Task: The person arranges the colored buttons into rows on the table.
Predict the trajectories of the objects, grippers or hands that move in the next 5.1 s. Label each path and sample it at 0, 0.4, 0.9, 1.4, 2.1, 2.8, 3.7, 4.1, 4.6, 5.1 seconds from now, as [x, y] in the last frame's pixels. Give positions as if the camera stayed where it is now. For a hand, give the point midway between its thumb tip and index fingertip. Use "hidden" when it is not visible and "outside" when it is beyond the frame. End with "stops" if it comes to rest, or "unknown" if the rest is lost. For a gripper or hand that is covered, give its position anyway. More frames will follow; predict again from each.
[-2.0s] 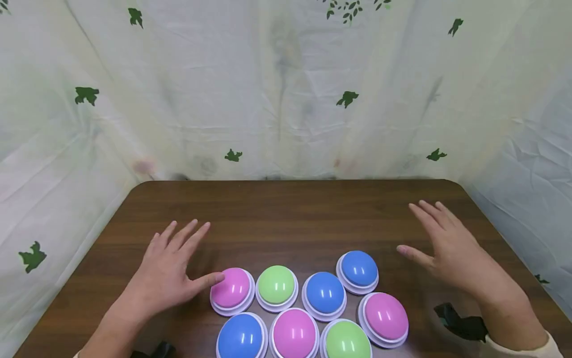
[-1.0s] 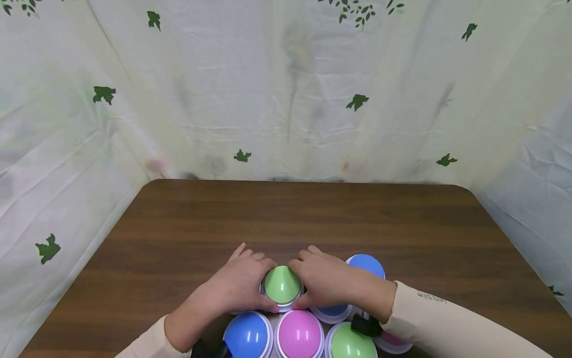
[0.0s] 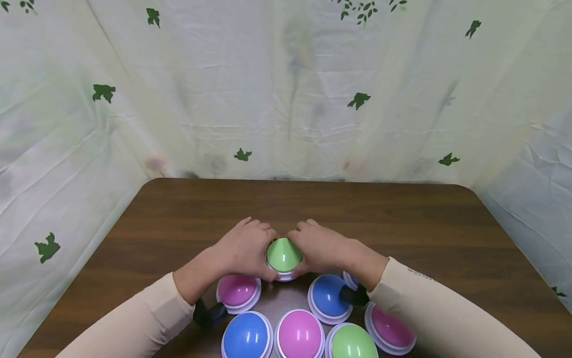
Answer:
green button with white base: [284, 258] [287, 231] [287, 230] [296, 232] stops
blue button with white base: [330, 297] [330, 297] [330, 297] [330, 297] [336, 301] [334, 289] [342, 228] stops
left hand: [269, 260] [274, 234] [272, 233] [284, 247] [316, 301] [314, 288] [327, 230] [327, 230] [334, 232] [352, 270]
right hand: [282, 260] [284, 234] [284, 232] [296, 241] [329, 295] [326, 285] [333, 229] [333, 230] [352, 231] [370, 272]

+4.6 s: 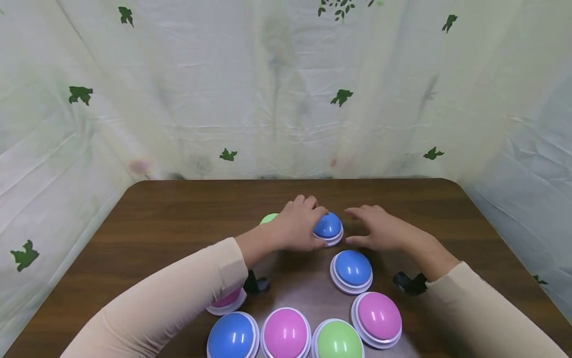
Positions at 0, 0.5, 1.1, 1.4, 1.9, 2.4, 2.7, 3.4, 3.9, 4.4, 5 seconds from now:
blue button with white base: [351, 271] [351, 271] [356, 271] [361, 267] [377, 230] [373, 228] stops
pink button with white base: [228, 299] [228, 299] [228, 299] [228, 299] [228, 299] [228, 299] [228, 299] [228, 299] [222, 296] [219, 290] [219, 243]
left hand: [319, 230] [337, 268] [335, 272] [340, 267] [359, 229] [356, 227] [355, 224] [269, 243] [206, 283] [216, 292] [214, 247]
right hand: [337, 228] [356, 269] [349, 270] [354, 265] [372, 232] [368, 229] [369, 229] [322, 264] [244, 278] [224, 290] [221, 245]

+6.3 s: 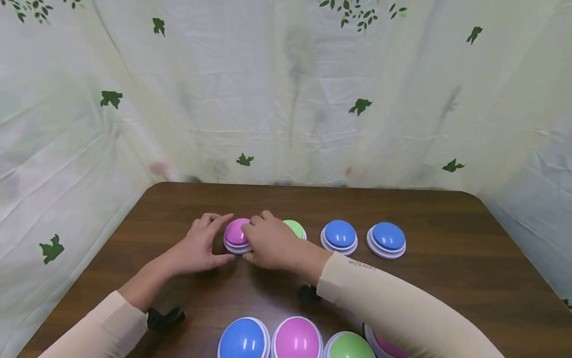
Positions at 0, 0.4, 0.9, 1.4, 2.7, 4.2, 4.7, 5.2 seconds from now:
blue button with white base: [244, 342] [243, 342] [241, 344] [234, 335] [227, 285] stops
left hand: [227, 238] [232, 333] [239, 343] [233, 334] [219, 286] [283, 342] stops
right hand: [238, 245] [239, 331] [246, 344] [237, 333] [230, 287] [302, 344] stops

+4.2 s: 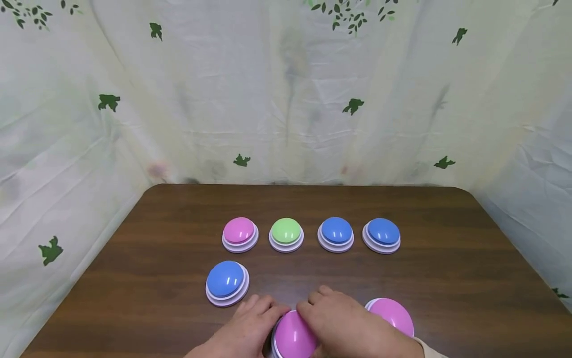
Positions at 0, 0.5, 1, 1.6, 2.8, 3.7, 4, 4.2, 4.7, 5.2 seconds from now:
pink button with white base: [294, 337] [295, 336] [295, 336] [294, 333] [281, 276] stops
green button with white base: [346, 348] [346, 348] [346, 348] [346, 348] [346, 348] [346, 348] [343, 346] [342, 346] [340, 343] [340, 286]
left hand: [281, 336] [282, 337] [284, 336] [284, 333] [272, 279] [309, 315] [319, 346] [322, 341] [322, 339] [321, 289]
right hand: [299, 337] [300, 338] [299, 339] [296, 335] [280, 279] [319, 311] [337, 344] [342, 337] [341, 337] [334, 288]

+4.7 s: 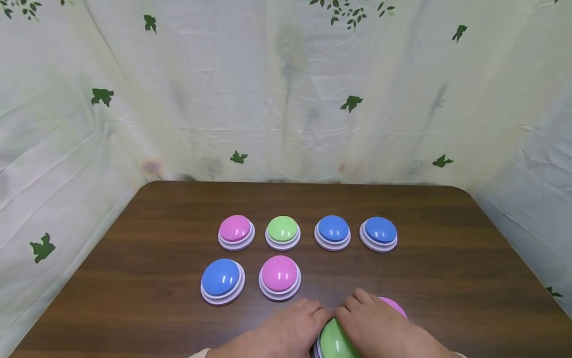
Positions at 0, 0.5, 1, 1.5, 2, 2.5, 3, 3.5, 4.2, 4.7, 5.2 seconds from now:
green button with white base: [337, 342] [338, 285] [339, 279] stops
pink button with white base: [394, 307] [394, 307] [394, 307] [394, 307] [387, 318] [392, 319] [401, 308] [410, 282] [403, 283] [390, 271] [390, 271]
left hand: [319, 338] [319, 288] [322, 283] [323, 280] [352, 318] [362, 327] [368, 318] [374, 288] [370, 287] [282, 232] [225, 222]
right hand: [339, 336] [331, 287] [332, 278] [336, 278] [369, 324] [381, 331] [386, 318] [391, 288] [388, 288] [401, 252] [387, 233]

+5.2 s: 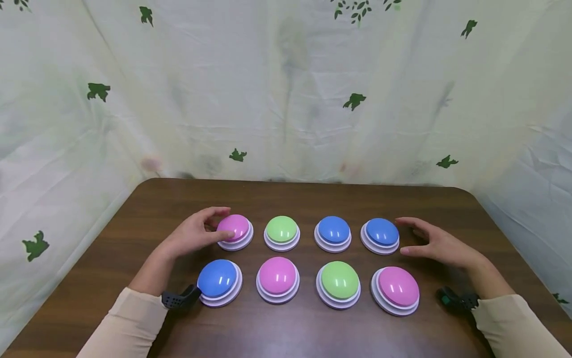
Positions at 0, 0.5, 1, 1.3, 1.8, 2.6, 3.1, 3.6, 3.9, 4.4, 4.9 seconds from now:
left hand: [223, 222] [221, 228] [221, 231] [221, 232] [219, 228] [271, 278] [268, 278] [224, 282] [219, 283] stops
right hand: [390, 235] [375, 234] [377, 237] [378, 237] [387, 235] [330, 282] [333, 282] [387, 287] [385, 289] [389, 290] [390, 291]

